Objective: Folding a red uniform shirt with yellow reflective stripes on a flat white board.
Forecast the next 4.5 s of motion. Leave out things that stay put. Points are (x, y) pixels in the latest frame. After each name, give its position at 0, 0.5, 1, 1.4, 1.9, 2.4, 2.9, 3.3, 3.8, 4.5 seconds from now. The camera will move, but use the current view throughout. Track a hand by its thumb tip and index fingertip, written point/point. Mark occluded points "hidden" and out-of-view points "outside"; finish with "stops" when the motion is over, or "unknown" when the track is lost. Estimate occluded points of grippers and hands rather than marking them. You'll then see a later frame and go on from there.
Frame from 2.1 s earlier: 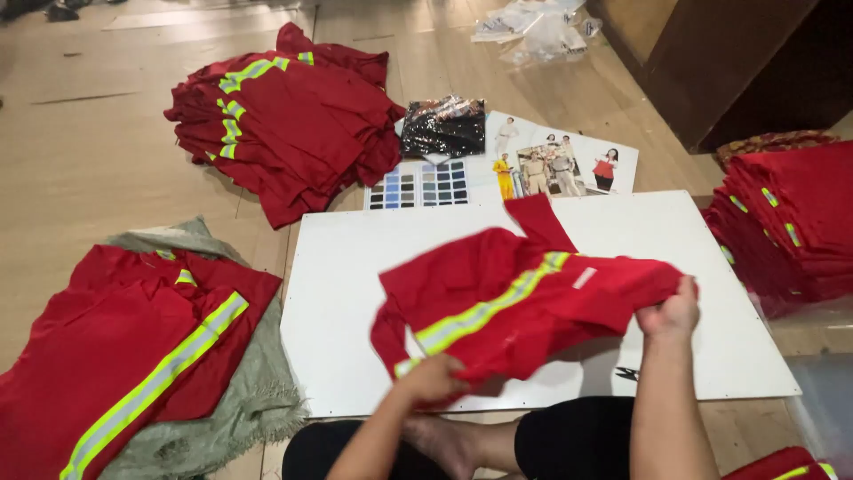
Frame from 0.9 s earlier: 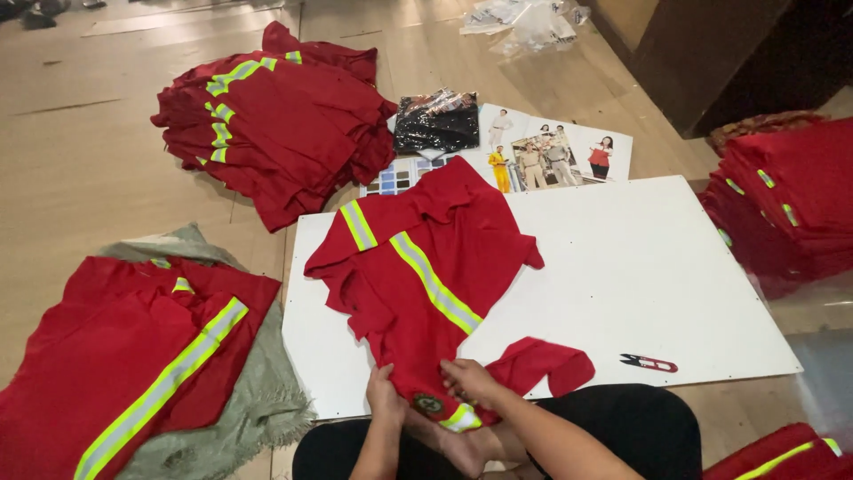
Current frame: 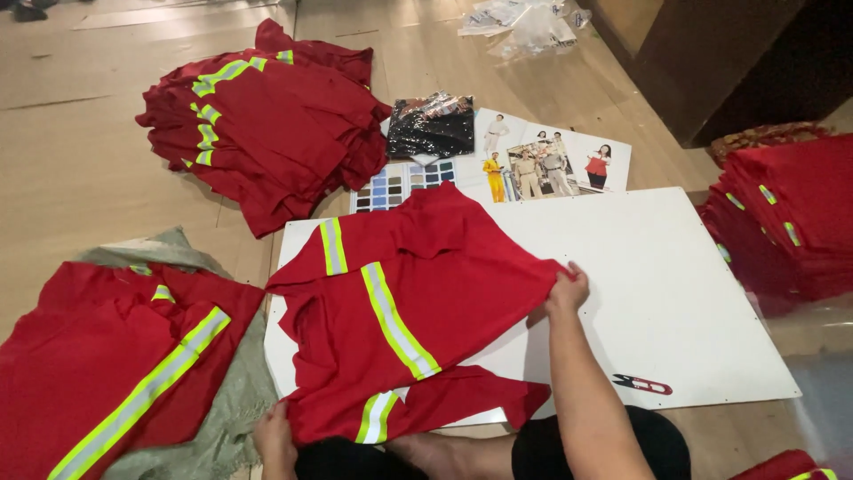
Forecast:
red uniform shirt with yellow reflective stripes: (420, 300) (453, 307) (457, 306) (456, 307) (453, 312) (466, 309) (445, 313) (441, 323) (437, 327) (444, 313)
left hand: (281, 402)/(286, 405) (315, 404)/(315, 408) (306, 390)/(308, 394) (299, 395)/(304, 398) (316, 391)/(311, 397) (341, 377)/(332, 343) (265, 389)/(279, 380) (288, 382)/(265, 392) (318, 361)/(303, 353) (451, 372)/(429, 359)
right hand: (561, 277)/(570, 264) (629, 340)/(633, 340) (618, 338)/(621, 340) (616, 327)/(617, 330) (599, 355)/(613, 363) (635, 359)/(639, 361) (612, 351)/(618, 353) (623, 370)/(628, 376) (523, 287)/(533, 285) (472, 395)/(474, 396)

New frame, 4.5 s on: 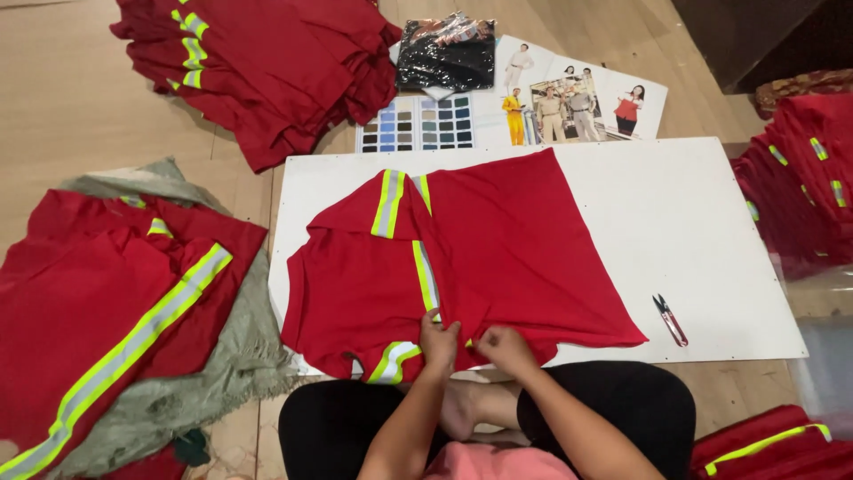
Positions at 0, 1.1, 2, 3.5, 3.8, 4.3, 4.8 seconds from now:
left hand: (460, 323)/(437, 309) (459, 355)/(439, 330) (415, 347)/(420, 346) (411, 334)/(415, 333) (391, 330)/(388, 325) (420, 352)/(419, 351) (438, 351)/(436, 348)
right hand: (480, 347)/(482, 347) (501, 317)/(497, 314) (490, 289)/(496, 280) (513, 310)/(515, 309) (523, 307)/(524, 305) (501, 292)/(504, 290) (479, 327)/(479, 329)

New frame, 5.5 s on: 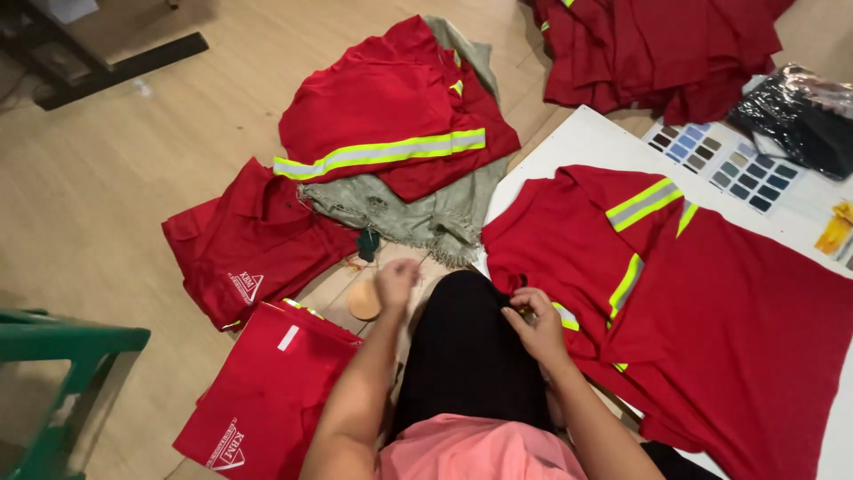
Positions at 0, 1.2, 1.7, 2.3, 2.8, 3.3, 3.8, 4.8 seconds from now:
red uniform shirt with yellow reflective stripes: (666, 300) (664, 323) (667, 325) (667, 325) (658, 324) (664, 316) (655, 308) (662, 323)
left hand: (415, 264)/(415, 264) (534, 283)/(520, 263) (530, 286)/(518, 271) (530, 283)/(517, 271) (496, 250)/(479, 247) (494, 241)/(483, 233) (554, 221)/(539, 217) (575, 201)/(570, 206)

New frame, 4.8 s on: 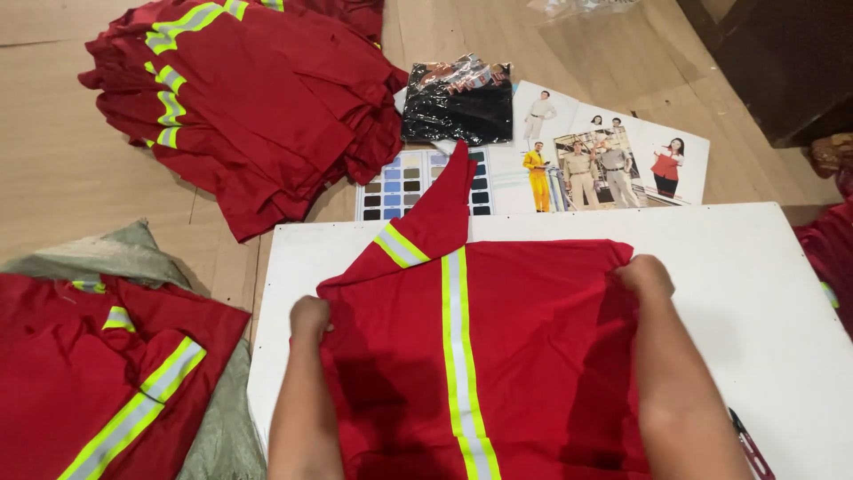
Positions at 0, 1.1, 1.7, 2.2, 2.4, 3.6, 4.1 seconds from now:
red uniform shirt with yellow reflective stripes: (480, 360) (482, 309) (484, 360) (475, 366) (479, 373) (469, 375) (474, 367)
left hand: (325, 311)/(326, 316) (322, 376)/(326, 383) (297, 462)/(289, 461) (322, 468)/(315, 469) (280, 416)/(284, 418) (313, 399)/(306, 382) (362, 464)/(326, 399)
right hand: (618, 273)/(629, 270) (637, 344)/(651, 353) (673, 415)/(691, 413) (640, 405)/(654, 396) (609, 418)/(625, 390) (515, 411)/(517, 380) (569, 379)/(608, 359)

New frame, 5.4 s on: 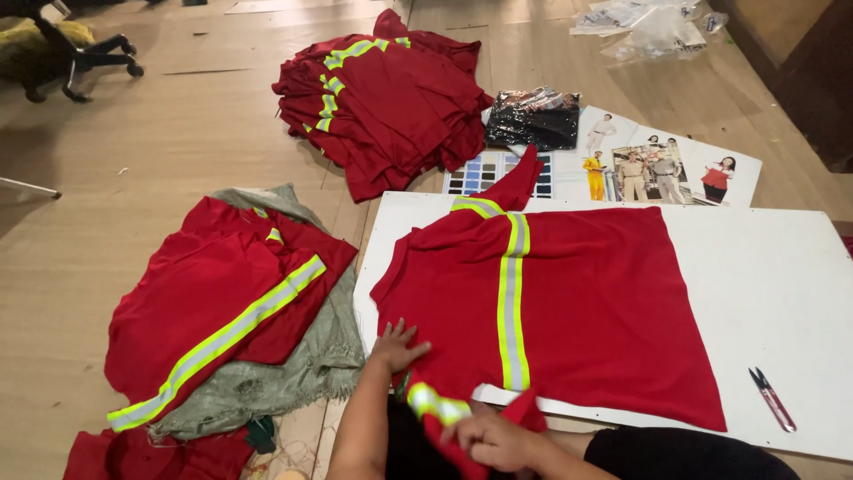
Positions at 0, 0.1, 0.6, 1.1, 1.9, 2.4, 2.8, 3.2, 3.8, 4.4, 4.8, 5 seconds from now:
red uniform shirt with yellow reflective stripes: (536, 309) (535, 311) (536, 318) (546, 317) (540, 312) (532, 301) (529, 290) (526, 294) (522, 292) (523, 293) (527, 298) (529, 284)
left hand: (430, 351)/(412, 326) (434, 346)/(408, 322) (447, 364)/(424, 321) (470, 396)/(438, 334) (454, 311)/(429, 285) (439, 239)/(428, 235) (431, 200)/(431, 202) (455, 235)/(446, 216) (467, 258)/(455, 234) (387, 236)/(379, 245) (412, 220)/(408, 220) (402, 211)/(403, 207)
right hand: (475, 453)/(476, 456) (473, 478)/outside (488, 351)/(495, 330) (659, 351)/(697, 358) (673, 284)/(681, 302) (670, 279)/(690, 269) (675, 279)/(682, 284) (675, 260)/(684, 273) (665, 226)/(682, 223) (654, 232)/(665, 231) (671, 221)/(689, 223) (680, 213)/(683, 223)

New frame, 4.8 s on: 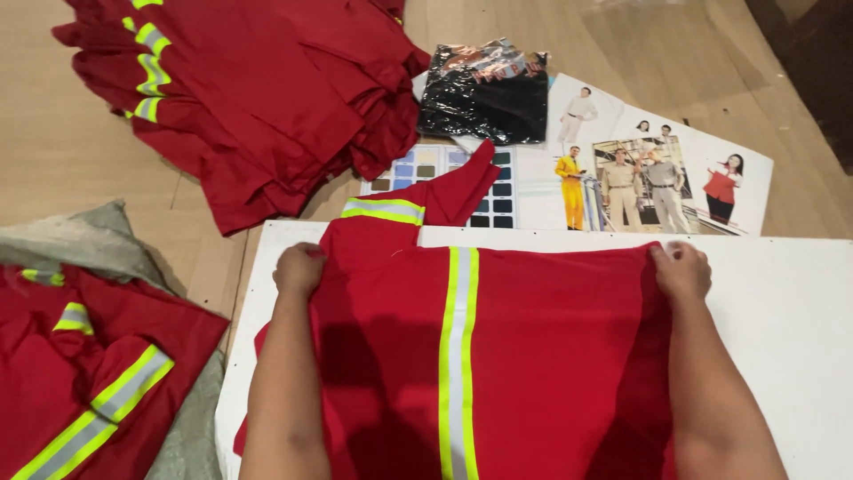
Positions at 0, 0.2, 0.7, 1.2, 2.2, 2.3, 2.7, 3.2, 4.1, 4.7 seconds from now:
red uniform shirt with yellow reflective stripes: (480, 360) (482, 342) (477, 336) (473, 340) (474, 347) (471, 347) (471, 346) (468, 347) (477, 360) (483, 356)
left hand: (321, 257)/(317, 255) (306, 246)/(308, 239) (318, 241)/(311, 236) (354, 283)/(320, 264) (265, 336)/(271, 353) (264, 340)/(259, 354) (254, 331)/(263, 349) (266, 336)/(264, 344) (267, 409)/(273, 429) (283, 392)/(271, 403)
right hand: (658, 249)/(678, 248) (669, 236)/(671, 247) (637, 238)/(645, 253) (598, 254)/(631, 235) (540, 370)/(562, 341) (539, 371)/(562, 341) (538, 373)/(561, 343) (538, 374)/(561, 343) (528, 413)/(556, 376) (525, 435)/(546, 395)

